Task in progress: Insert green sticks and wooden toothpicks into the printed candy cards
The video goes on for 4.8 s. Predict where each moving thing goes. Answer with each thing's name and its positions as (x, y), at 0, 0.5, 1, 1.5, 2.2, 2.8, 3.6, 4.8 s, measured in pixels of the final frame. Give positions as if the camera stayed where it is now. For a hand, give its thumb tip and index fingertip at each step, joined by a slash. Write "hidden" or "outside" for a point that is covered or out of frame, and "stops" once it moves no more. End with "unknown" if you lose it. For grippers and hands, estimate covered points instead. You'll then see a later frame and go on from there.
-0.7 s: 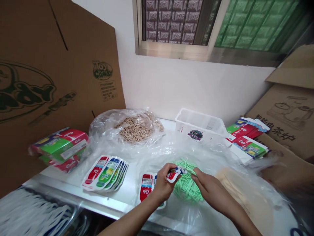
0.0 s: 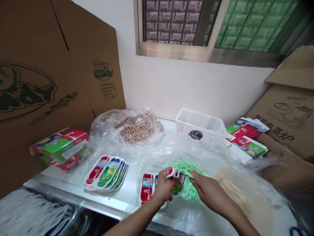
red and green printed candy card: (177, 179) (175, 174) (179, 182) (175, 176) (187, 192) (174, 196) (171, 198) (170, 204)
left hand: (183, 177)/(180, 177) (181, 177)/(176, 172) (173, 185)/(184, 177) (180, 178)/(179, 168) (181, 195)/(188, 191) (183, 179)/(183, 182) (179, 180)/(180, 187) (177, 185)/(181, 196)
right hand: (193, 180)/(193, 184) (194, 181)/(194, 185) (197, 183)/(194, 187) (195, 183)/(195, 186) (197, 189)/(183, 173) (183, 173)/(185, 180) (181, 175)/(181, 178) (179, 178)/(178, 177)

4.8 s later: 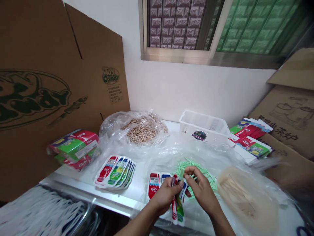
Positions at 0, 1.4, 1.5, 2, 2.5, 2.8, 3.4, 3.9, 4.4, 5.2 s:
red and green printed candy card: (179, 199) (190, 179) (190, 178) (192, 179) (190, 178) (190, 178) (188, 173) (206, 162) (231, 162) (197, 176)
small bunch of wooden toothpicks: hidden hidden hidden hidden hidden hidden hidden (239, 178) (242, 180) (206, 173)
left hand: (185, 180)/(188, 192) (189, 177)/(186, 188) (189, 176)/(185, 186) (190, 176)/(182, 184) (188, 175)/(181, 184) (188, 174)/(182, 183) (188, 170)/(183, 180) (207, 162)/(205, 170) (233, 161)/(235, 168) (199, 175)/(196, 181)
right hand: (186, 175)/(185, 174) (256, 210)/(243, 197) (248, 206)/(240, 197) (238, 191)/(238, 192) (238, 189)/(236, 191) (238, 191)/(236, 184) (238, 186)/(237, 186) (249, 187)/(242, 185) (245, 175)/(241, 176) (213, 178)/(213, 184)

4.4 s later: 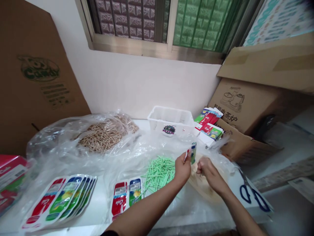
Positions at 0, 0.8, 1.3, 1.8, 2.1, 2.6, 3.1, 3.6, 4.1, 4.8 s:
red and green printed candy card: (191, 154) (160, 178) (151, 181) (152, 183) (154, 186) (150, 207) (146, 210) (146, 214) stops
small bunch of wooden toothpicks: (199, 169) (166, 173) (158, 180) (160, 181) (161, 182) (152, 175) (144, 173) stops
left hand: (191, 153)/(194, 158) (161, 177)/(159, 184) (148, 184)/(153, 182) (146, 191)/(154, 184) (146, 193)/(155, 185) (151, 186)/(153, 190) (145, 184)/(148, 187) (146, 185)/(150, 188) (145, 186)/(151, 190) (145, 188)/(150, 193)
right hand: (201, 163)/(199, 165) (171, 178)/(172, 182) (164, 187)/(163, 190) (164, 186)/(163, 182) (170, 184)/(162, 176) (155, 184)/(148, 176) (147, 178)/(150, 179) (147, 177)/(148, 180) (147, 177)/(148, 181) (149, 179)/(150, 181)

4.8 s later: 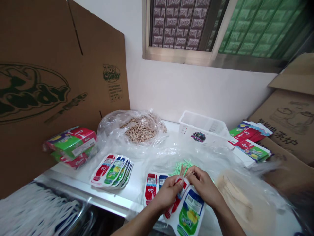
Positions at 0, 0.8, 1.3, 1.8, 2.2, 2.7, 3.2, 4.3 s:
red and green printed candy card: (184, 206) (183, 209) (188, 192) (171, 180) (121, 176) (107, 169) stops
left hand: (185, 181)/(187, 188) (185, 183)/(186, 190) (186, 188)/(188, 186) (162, 169)/(168, 172) (118, 171)/(119, 156) (134, 177)/(135, 173) (143, 151)/(144, 149) (122, 131)/(121, 127)
right hand: (188, 175)/(188, 178) (187, 169)/(184, 167) (189, 168)/(186, 170) (185, 177)/(184, 171) (125, 174)/(125, 177) (146, 188)/(147, 197) (226, 171)/(226, 167) (153, 127)/(153, 126)

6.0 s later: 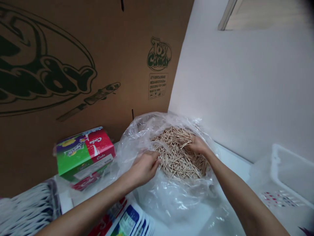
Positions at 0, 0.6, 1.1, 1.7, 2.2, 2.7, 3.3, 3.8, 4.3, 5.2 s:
large handful of wooden toothpicks: (185, 140) (214, 126) hidden hidden hidden hidden hidden hidden hidden hidden
left hand: (161, 160)/(161, 164) (164, 180)/(165, 184) unknown
right hand: (185, 145)/(183, 140) (206, 131)/(206, 130) unknown

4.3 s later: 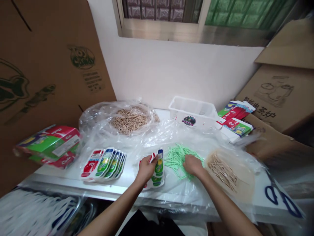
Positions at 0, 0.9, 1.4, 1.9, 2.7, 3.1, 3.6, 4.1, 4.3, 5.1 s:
red and green printed candy card: (156, 164) (178, 145) (176, 146) (171, 153) (173, 159) (172, 160) (173, 161) stops
small bunch of green sticks: hidden (189, 151) (186, 154) (187, 156) (182, 158) stops
left hand: (159, 156)/(160, 162) (179, 145)/(180, 142) (178, 143)/(178, 150) (176, 151)/(172, 158) (172, 163)/(175, 158) (171, 164)/(175, 157) (170, 165)/(176, 158) stops

